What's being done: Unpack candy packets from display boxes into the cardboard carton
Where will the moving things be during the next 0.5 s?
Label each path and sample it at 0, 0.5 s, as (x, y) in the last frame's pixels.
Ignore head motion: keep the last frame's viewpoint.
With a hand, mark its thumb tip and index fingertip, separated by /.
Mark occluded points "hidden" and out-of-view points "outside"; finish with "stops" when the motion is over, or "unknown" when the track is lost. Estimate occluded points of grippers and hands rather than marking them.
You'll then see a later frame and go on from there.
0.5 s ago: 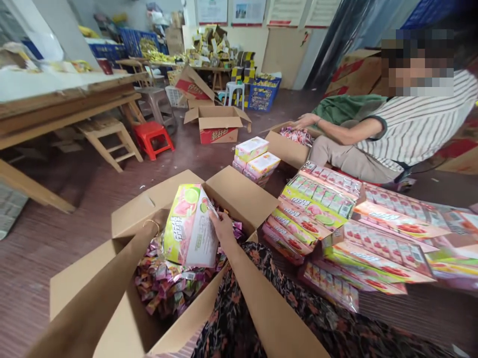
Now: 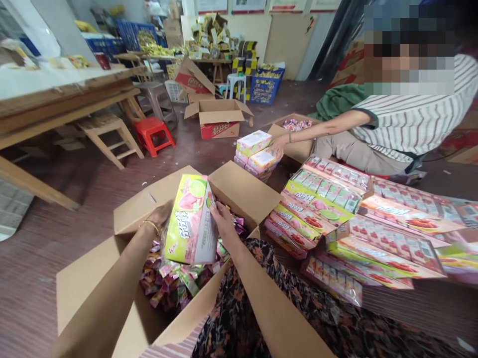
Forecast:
green and pink candy display box: (190, 220) (195, 210)
right hand: (211, 206)/(209, 205) (224, 201)/(210, 206)

